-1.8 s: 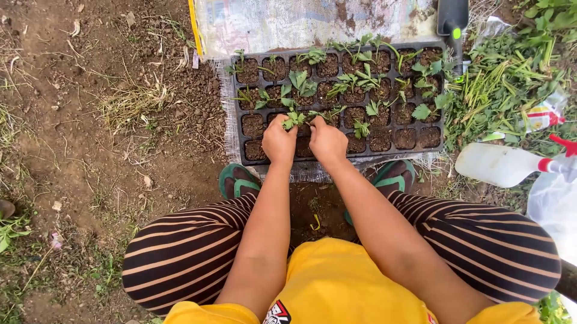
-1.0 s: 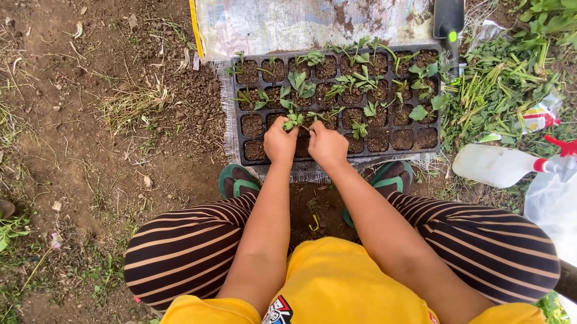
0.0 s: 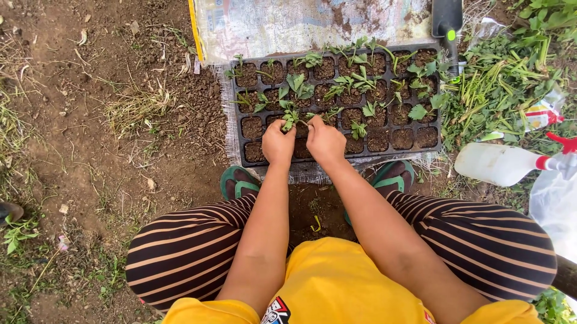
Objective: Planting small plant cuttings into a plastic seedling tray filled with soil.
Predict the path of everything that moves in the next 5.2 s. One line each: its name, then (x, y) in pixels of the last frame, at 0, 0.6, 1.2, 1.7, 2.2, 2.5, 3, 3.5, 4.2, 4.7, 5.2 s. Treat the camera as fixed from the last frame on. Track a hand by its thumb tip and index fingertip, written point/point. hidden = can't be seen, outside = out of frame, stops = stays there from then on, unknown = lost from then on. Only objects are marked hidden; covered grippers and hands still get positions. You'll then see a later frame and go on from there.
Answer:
thin wooden stick: (304, 123) (307, 122) (312, 129) (306, 132) (302, 137) (304, 135) (305, 143) (311, 138) (315, 124) (308, 124) (307, 122)
right hand: (313, 125)/(311, 125) (315, 126)/(315, 127) (318, 134)/(319, 133) (314, 136)/(313, 136) (308, 141)/(307, 140) (309, 140)/(310, 138) (310, 151)/(310, 146) (318, 144)/(318, 142) (321, 130)/(321, 130) (316, 125)/(314, 126) (312, 123)/(312, 124)

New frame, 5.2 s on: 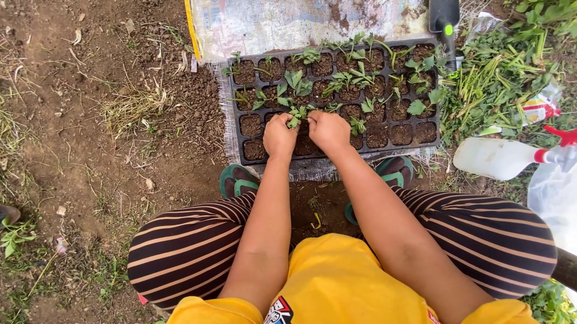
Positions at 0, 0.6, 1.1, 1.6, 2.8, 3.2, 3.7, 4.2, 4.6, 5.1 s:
thin wooden stick: (307, 119) (348, 95) hidden hidden (487, 113) (393, 106) (282, 110) (277, 135) (276, 131) (275, 127)
thick pale green stem cutting: hidden hidden hidden hidden (482, 82) (353, 89) (233, 104) (245, 120) (253, 141) (248, 119)
left hand: (298, 124)/(292, 121) (285, 136)/(283, 123) (247, 81)/(241, 68) (278, 80)/(279, 65) (328, 79)/(333, 70) (363, 95)/(366, 86) (245, 105)/(246, 99) (252, 122)/(249, 118) (258, 126)/(250, 124) (258, 122)/(254, 119)
right hand: (313, 120)/(312, 120) (366, 92)/(356, 96) (539, 19)/(528, 36) (448, 134)/(445, 127) (469, 120)/(469, 105) (396, 114)/(371, 105) (304, 107)/(305, 113) (284, 142)/(286, 138) (284, 134)/(289, 126) (280, 131)/(282, 132)

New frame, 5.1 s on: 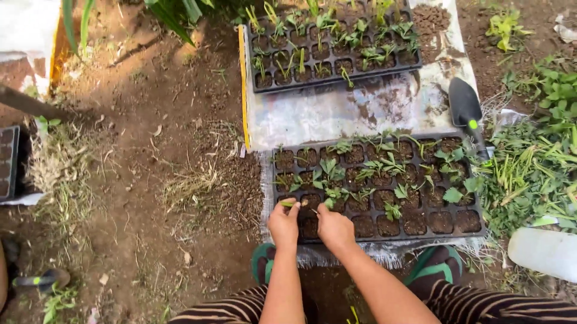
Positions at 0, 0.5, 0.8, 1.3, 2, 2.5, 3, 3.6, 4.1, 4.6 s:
thin wooden stick: (315, 212) (314, 205) (319, 209) (319, 202) (322, 206) (324, 206) (320, 209) (321, 200) (323, 203) (325, 212)
thick pale green stem cutting: (290, 203) (295, 202) (300, 204) stops
right hand: (319, 216)/(321, 216) (318, 210)/(321, 210) (323, 211)/(325, 212) (324, 207)/(325, 207) (327, 213)/(329, 213) (329, 211)/(331, 211) (328, 214)/(330, 215) (329, 204)/(329, 204) (328, 208)/(330, 208) (332, 214)/(335, 216)

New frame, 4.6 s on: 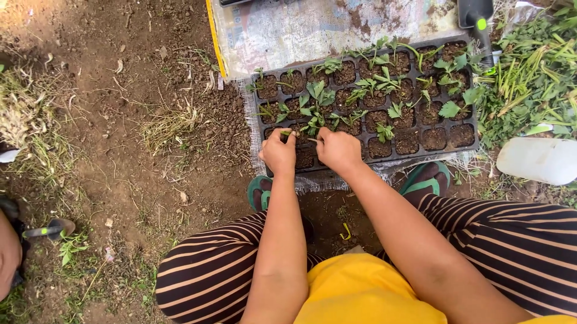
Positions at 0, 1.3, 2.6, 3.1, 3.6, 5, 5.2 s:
thin wooden stick: (312, 140) (303, 147) (311, 138) (323, 122) hidden (525, 121) (535, 119)
slender leafy sprig: hidden hidden hidden hidden hidden (510, 110) (522, 104)
left hand: (292, 134)/(289, 134) (293, 133)/(291, 131) (295, 136)/(291, 133) (294, 125)/(286, 130) (258, 109)/(261, 104) (299, 92)/(308, 90) (304, 91)/(314, 90)
right hand: (320, 141)/(323, 143) (311, 152)/(313, 150) (319, 143)/(321, 143) (333, 124)/(329, 125) outside (504, 120)/(512, 116) (519, 116)/(527, 112)

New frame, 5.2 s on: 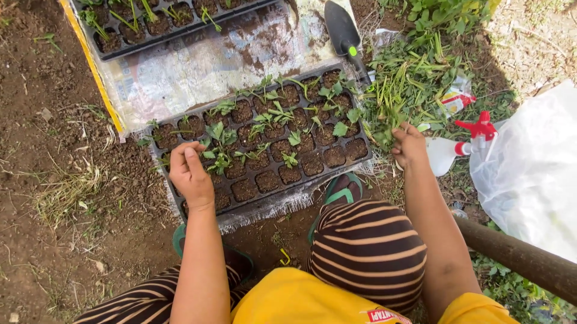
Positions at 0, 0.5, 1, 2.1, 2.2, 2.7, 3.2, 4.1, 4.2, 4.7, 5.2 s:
thin wooden stick: (407, 130) (418, 123) (432, 115) (276, 149) (253, 160) (166, 202) (176, 195) (180, 191) stops
slender leafy sprig: (395, 119) (407, 112) (405, 115) (244, 137) (219, 140) (106, 180) (146, 189) (160, 184) (162, 184) (164, 184) (167, 183)
left hand: (185, 149)/(197, 145) (207, 149)/(220, 148) (217, 152)/(229, 149) (244, 156)/(251, 159) (220, 157)/(229, 150) (120, 182)/(117, 177) (156, 197)/(151, 195) (167, 192)/(161, 198) (169, 192)/(163, 197) (171, 191)/(165, 195) (171, 191)/(167, 191)
right hand: (394, 130)/(401, 124) (403, 125)/(409, 120) (417, 122)/(415, 117) (276, 160)/(269, 156) (255, 164)/(244, 159) (175, 209)/(180, 203) (181, 200)/(185, 197) (183, 195)/(188, 194) (185, 198)/(188, 197) (189, 195)/(192, 195) (187, 196)/(192, 190)

